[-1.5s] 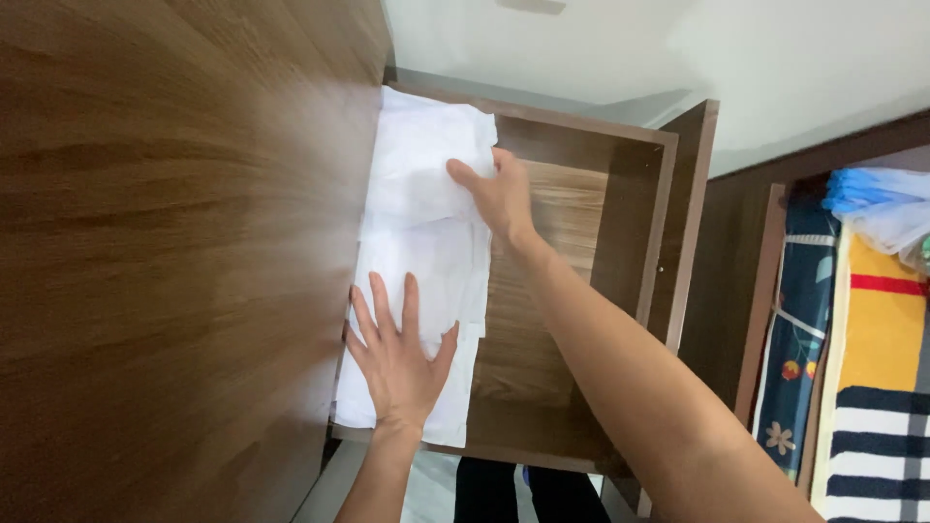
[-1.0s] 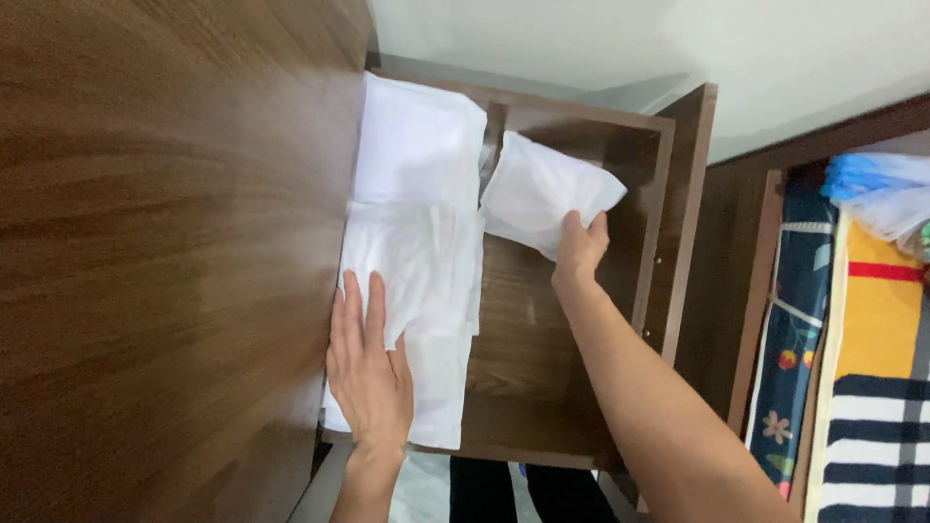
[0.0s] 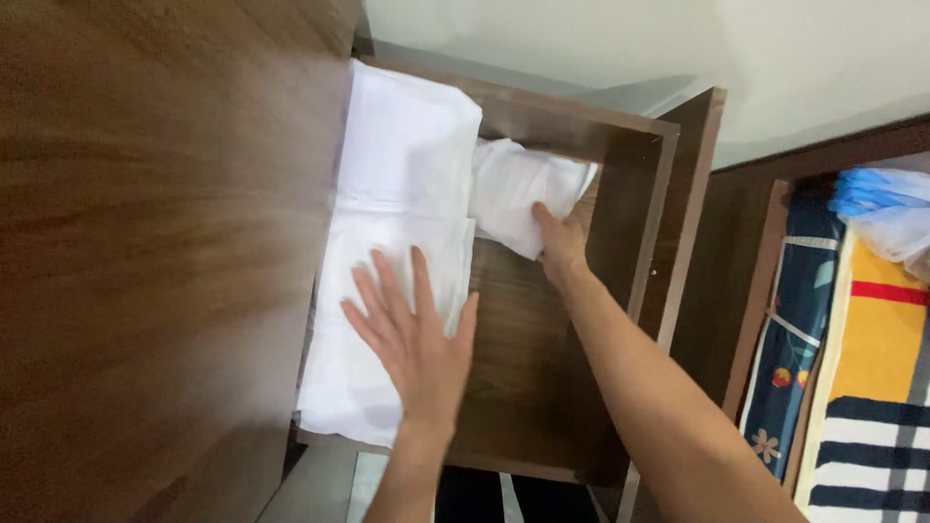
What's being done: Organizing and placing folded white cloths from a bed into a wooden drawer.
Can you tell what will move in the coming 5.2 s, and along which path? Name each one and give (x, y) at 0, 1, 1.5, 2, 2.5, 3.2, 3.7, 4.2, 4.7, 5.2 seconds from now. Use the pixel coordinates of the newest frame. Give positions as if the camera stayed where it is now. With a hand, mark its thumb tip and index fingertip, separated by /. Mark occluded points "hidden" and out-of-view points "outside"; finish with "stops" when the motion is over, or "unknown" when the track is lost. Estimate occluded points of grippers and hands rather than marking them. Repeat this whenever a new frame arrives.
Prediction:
folded white cloth: (400, 273) (400, 273) (546, 186) (520, 190) (515, 202) hidden hidden hidden hidden hidden
folded white cloth: (363, 381) (363, 381) (363, 381) (363, 381) (366, 400) (531, 185) (521, 197) stops
left hand: (473, 294)/(415, 248) (427, 291)/(366, 256) (422, 364)/(347, 338) (380, 387)/(339, 369) (334, 454)/(304, 429) (405, 340)/(346, 326) (403, 349)/(343, 334) (459, 398)/(403, 357) outside/(573, 471) unknown
right hand: (528, 202)/(552, 201) (486, 207)/(488, 199) (581, 222)/(591, 209) (547, 201)/(562, 192) (413, 400)/(413, 389) (550, 201)/(559, 204) (366, 324)/(337, 271) (523, 287)/(526, 229) (724, 477)/(755, 441) outside

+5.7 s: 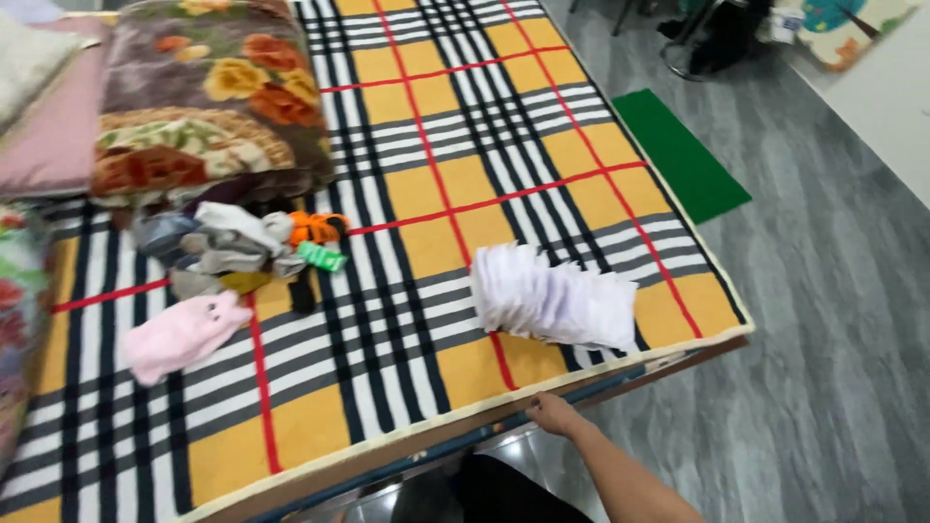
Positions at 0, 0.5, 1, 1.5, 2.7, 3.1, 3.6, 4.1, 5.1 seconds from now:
stack of folded white cloths: (552, 299) (552, 299) (554, 289) (545, 284) (466, 292) (293, 452) outside outside outside
left hand: (390, 492)/(375, 478) (495, 317)/(469, 314) (516, 248)/(468, 265) (532, 270)/(487, 264) (439, 312)/(396, 324) outside outside outside outside
right hand: (525, 409)/(530, 403) (580, 321)/(579, 318) (622, 279)/(642, 301) (567, 276)/(587, 273) (497, 296)/(489, 275) (322, 419)/(283, 375) outside outside outside

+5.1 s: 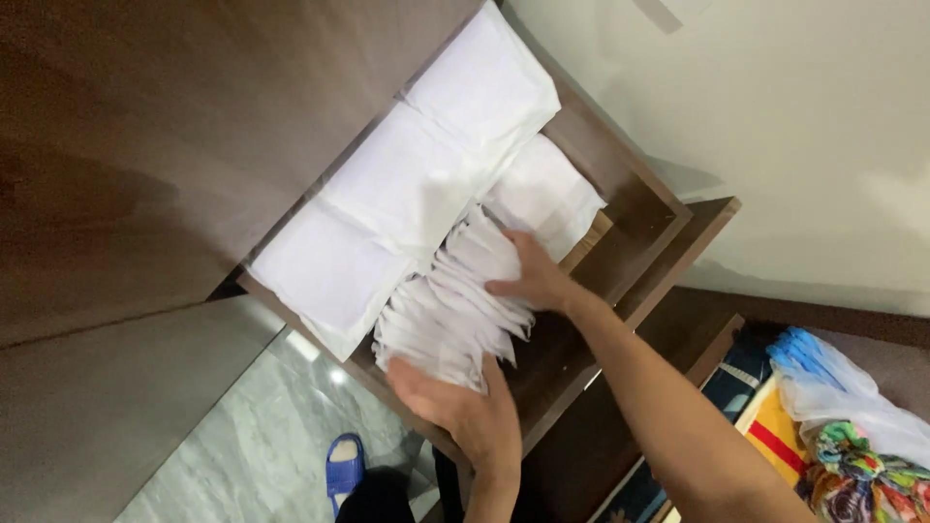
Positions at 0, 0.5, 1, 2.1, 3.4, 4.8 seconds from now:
folded white cloth: (548, 196) (532, 198) (526, 205) (563, 195) hidden hidden
stack of folded white cloths: (453, 305) (454, 322) (456, 321) (459, 281) stops
left hand: (487, 349)/(414, 353) (522, 283)/(509, 258) (522, 288)/(511, 259) (521, 382)/(484, 330) outside/(553, 501) (434, 455)/(453, 416)
right hand: (483, 288)/(506, 238) (561, 206)/(574, 181) (512, 216)/(553, 184) (500, 230)/(524, 187) outside (440, 405)/(487, 371)

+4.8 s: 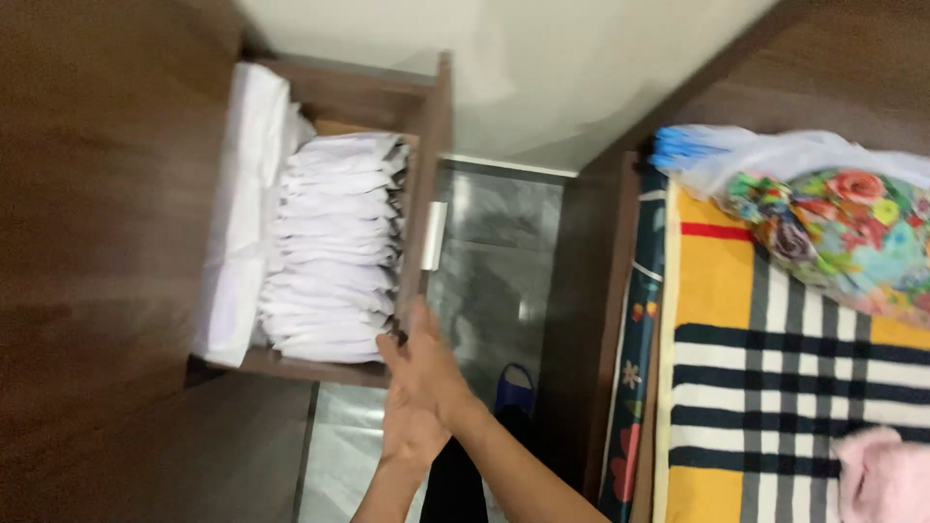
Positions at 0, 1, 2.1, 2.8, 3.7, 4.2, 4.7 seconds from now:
pink plush pouch with a face: (886, 479) (886, 479) (729, 400) (410, 284) (385, 224) (371, 283) (396, 250)
left hand: (447, 397)/(444, 359) (487, 408)/(476, 375) (826, 457)/(755, 446) (359, 343)/(358, 327) (393, 272)/(345, 269) (330, 296)/(348, 287) (372, 283)/(335, 286)
right hand: (378, 337)/(421, 298) (737, 445)/(742, 433) (829, 451)/(802, 390) (438, 222)/(429, 217) (385, 161)/(393, 148) (385, 232)/(367, 195) (384, 191)/(382, 167)

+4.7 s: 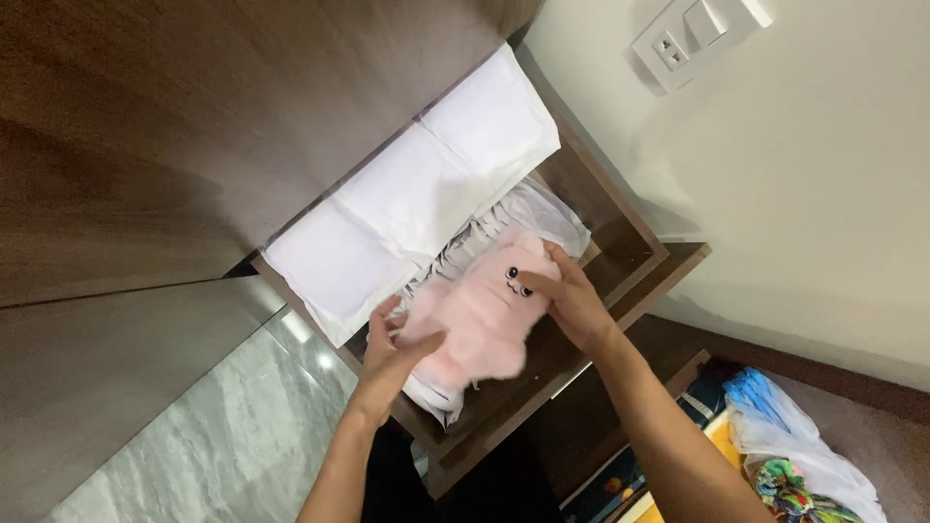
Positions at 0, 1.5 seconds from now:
pink plush pouch with a face: (477, 317) (386, 220)
wooden drawer: (480, 264) (437, 222)
left hand: (441, 339)/(399, 300) (420, 344)/(304, 339)
right hand: (515, 275)/(521, 241) (562, 199)/(566, 169)

